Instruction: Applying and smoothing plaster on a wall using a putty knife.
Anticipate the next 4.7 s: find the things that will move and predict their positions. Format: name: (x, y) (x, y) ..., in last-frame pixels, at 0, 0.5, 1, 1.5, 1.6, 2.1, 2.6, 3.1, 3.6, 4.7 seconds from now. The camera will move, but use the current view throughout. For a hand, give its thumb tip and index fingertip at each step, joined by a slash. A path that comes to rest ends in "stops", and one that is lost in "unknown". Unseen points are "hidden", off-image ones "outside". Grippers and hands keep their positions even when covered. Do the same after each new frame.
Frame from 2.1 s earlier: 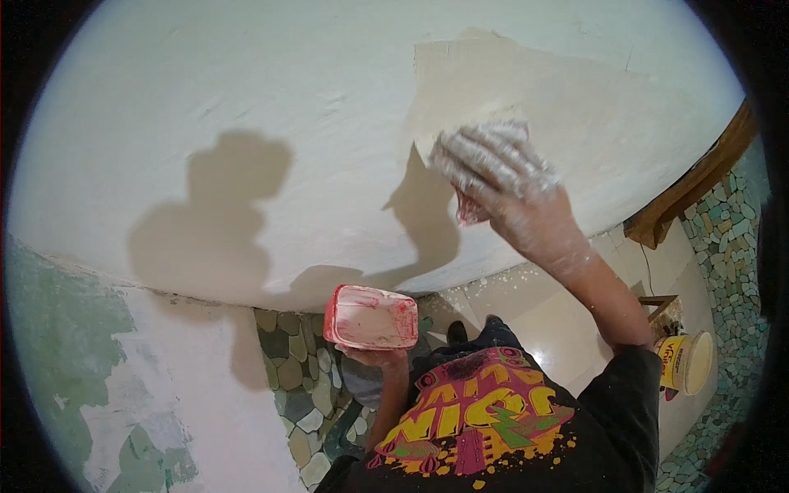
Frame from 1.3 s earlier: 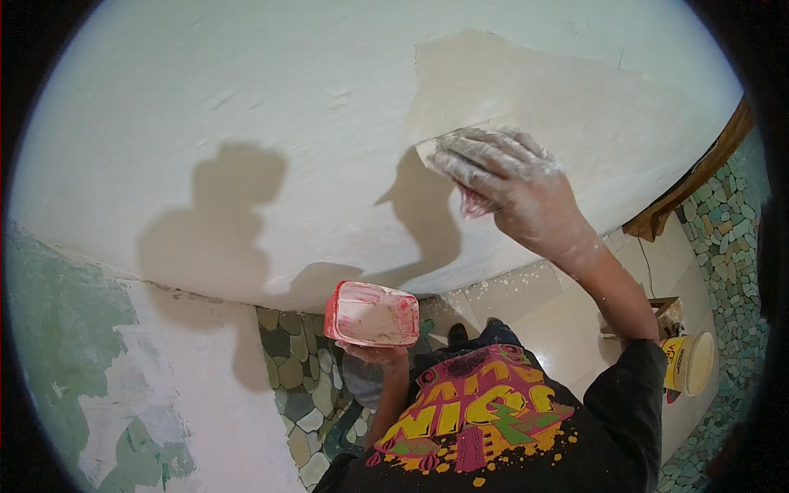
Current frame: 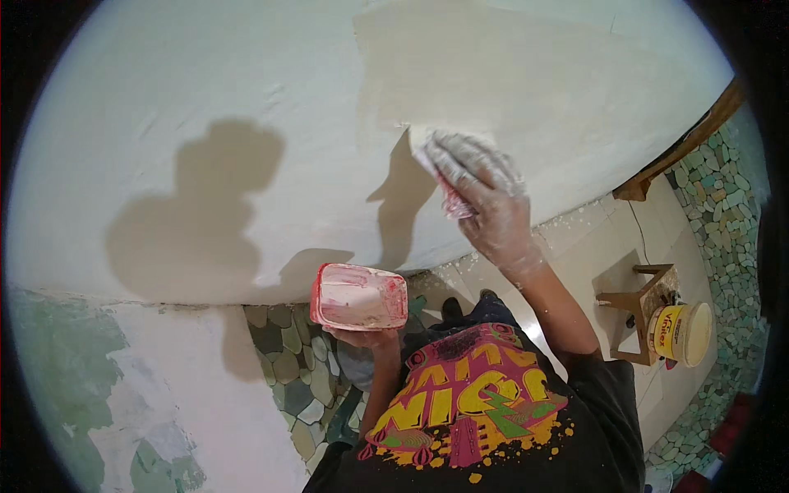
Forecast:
wide red putty knife: (450, 163) (491, 96) (555, 77) (534, 72) (556, 60) (468, 155) (442, 179) (474, 133) (458, 191) (438, 197)
left hand: (329, 329)/(324, 290) (325, 327)/(325, 287) (327, 329)/(325, 284) (324, 334)/(321, 289) (327, 340)/(324, 294) (326, 335)/(324, 291) (326, 344)/(327, 298) stops
right hand: (467, 179)/(444, 139) (489, 132)/(488, 82) (556, 102)/(552, 66) (544, 118)/(538, 70) (556, 103)/(553, 53) (485, 182)/(467, 146) (444, 207)/(416, 177) (481, 180)/(469, 129) (459, 217)/(453, 193) (434, 228)/(419, 190)

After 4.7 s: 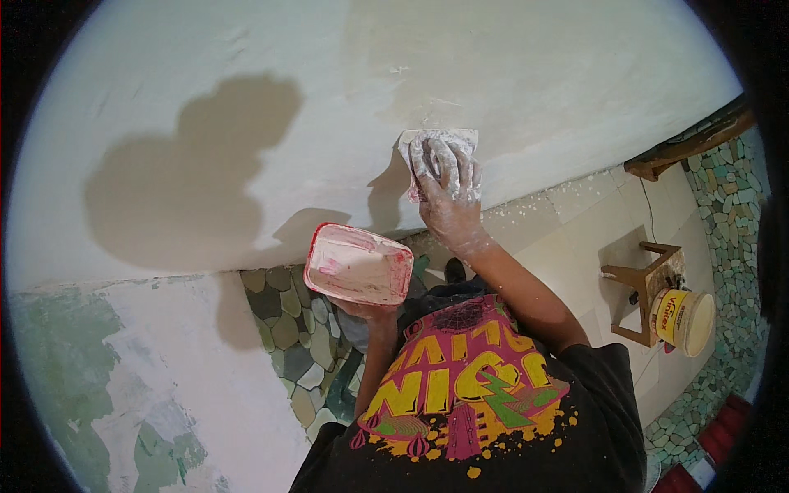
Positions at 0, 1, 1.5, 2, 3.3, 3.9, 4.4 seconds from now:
red plastic plaster tub: hidden (353, 277) (358, 266) (354, 269) (359, 268) (360, 268) (364, 258)
wide red putty knife: (438, 158) (504, 123) (429, 166) (426, 174) (448, 132) (498, 100) (399, 175)
right hand: (433, 190)/(417, 149) (499, 152)/(496, 112) (438, 196)/(416, 160) (440, 188)/(417, 153) (455, 166)/(422, 120) (510, 138)/(491, 85) (404, 203)/(383, 165)

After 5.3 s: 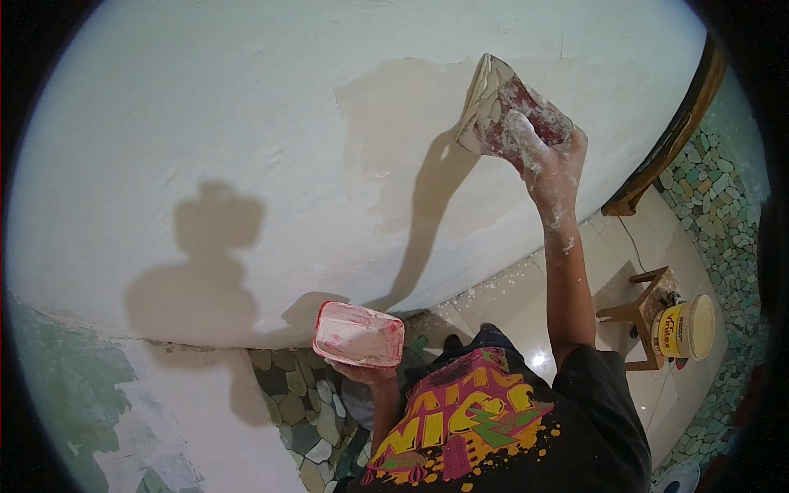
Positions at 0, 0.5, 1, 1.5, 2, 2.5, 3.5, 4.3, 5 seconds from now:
red plastic plaster tub: (359, 335) (357, 338) (360, 327) (362, 327) (358, 333) (361, 333) (370, 334) (370, 350) (374, 340)
wide red putty knife: (508, 113) (499, 86) (503, 100) (474, 166) (488, 167) (436, 153) (434, 143) (404, 201) (426, 264)
left hand: (327, 365)/(327, 326) (325, 364)/(325, 331) (326, 354)/(329, 316) (327, 353)/(330, 318) (326, 359)/(329, 323) (328, 355)/(334, 320) (335, 359)/(341, 323) (340, 376)/(343, 341) (336, 366)/(347, 331)
right hand: (514, 117)/(511, 97) (520, 110)/(497, 72) (521, 113)/(480, 90) (490, 181)/(451, 155) (503, 184)/(467, 164) (463, 177)/(432, 136) (449, 179)/(416, 130) (396, 242)/(387, 225) (439, 290)/(416, 257)

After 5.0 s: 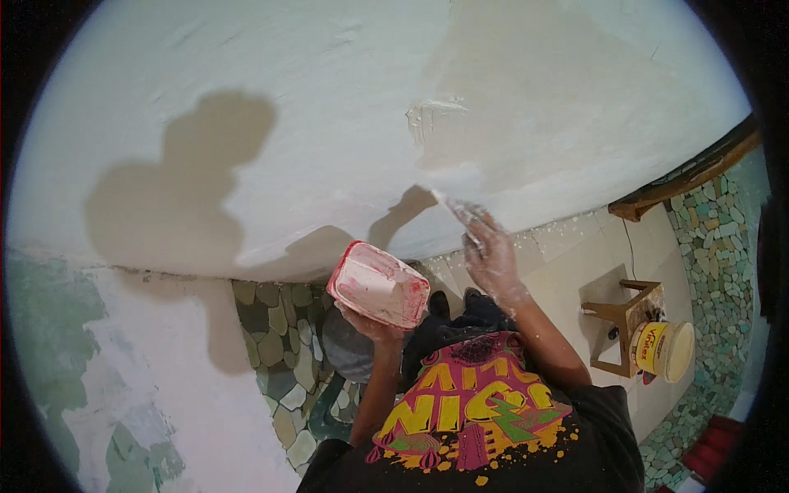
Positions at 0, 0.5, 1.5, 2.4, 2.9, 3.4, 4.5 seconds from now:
red plastic plaster tub: (378, 286) (389, 298) (390, 296) (386, 281) (386, 287) (381, 293) (365, 298)
wide red putty knife: (460, 213) (460, 133) (428, 200) (429, 183) (450, 193) (453, 187) (447, 204)
left hand: (334, 310)/(349, 271) (349, 321)/(357, 285) (350, 322)/(361, 284) (339, 297)/(358, 262) (340, 304)/(359, 267) (338, 307)/(354, 277) (332, 314)/(343, 280)
right hand: (467, 244)/(452, 203) (455, 169)/(432, 115) (426, 233)/(415, 210) (424, 216)/(409, 178) (447, 228)/(431, 196) (445, 215)/(439, 199) (454, 234)/(446, 203)

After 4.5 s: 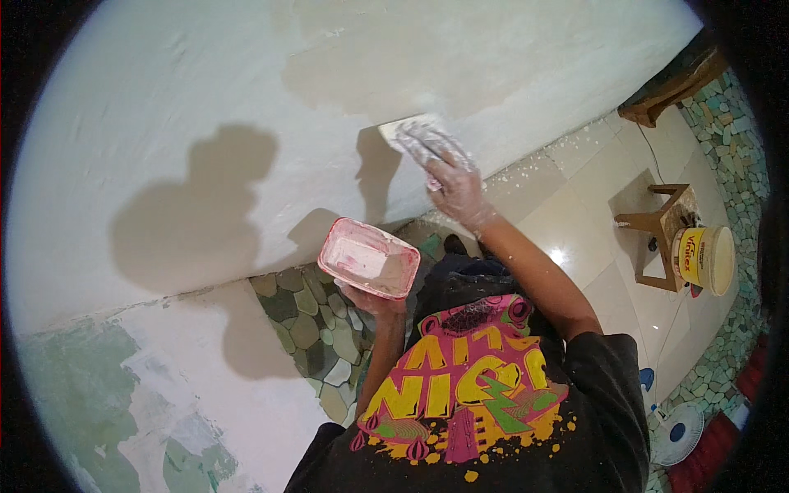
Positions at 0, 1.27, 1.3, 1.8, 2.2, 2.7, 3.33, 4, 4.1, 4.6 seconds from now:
red plastic plaster tub: (369, 259) (361, 256) (361, 256) (361, 258) (360, 270) (355, 263) (352, 266) (340, 264) (339, 268) (346, 269)
wide red putty knife: (417, 141) (428, 133) (433, 129) (458, 154) (454, 113) (451, 138) (497, 146) (474, 141) (481, 117) (490, 133)
left hand: (337, 283)/(343, 246) (333, 277)/(338, 245) (334, 277)/(338, 244) (334, 282)/(338, 251) (333, 291)/(338, 260) (331, 285)/(335, 253) (326, 286)/(332, 254) (315, 291)/(317, 255) stops
right hand: (436, 170)/(414, 140) (432, 155)/(420, 130) (438, 150)/(425, 125) (459, 168)/(446, 145) (446, 134)/(443, 111) (454, 163)/(437, 135) (495, 158)/(492, 134) (461, 160)/(456, 131) (470, 145)/(462, 116) (485, 152)/(475, 123)

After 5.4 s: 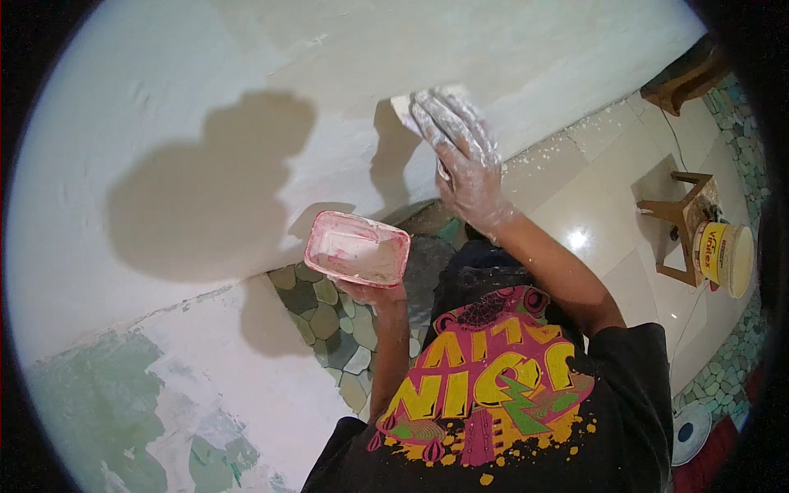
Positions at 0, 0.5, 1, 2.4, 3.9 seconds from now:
red plastic plaster tub: (357, 249) (371, 264) (369, 251) (376, 259) (382, 290)
wide red putty knife: (432, 121) (481, 114) (398, 139) (452, 154) (419, 174)
left hand: (333, 275)/(333, 241) (344, 288)/(348, 253) (339, 277)/(343, 243) (345, 283)/(351, 248) (358, 320)/(356, 287)
right hand: (440, 160)/(421, 126) (483, 143)/(464, 112) (415, 175)/(396, 132) (458, 187)/(442, 150) (426, 187)/(413, 163)

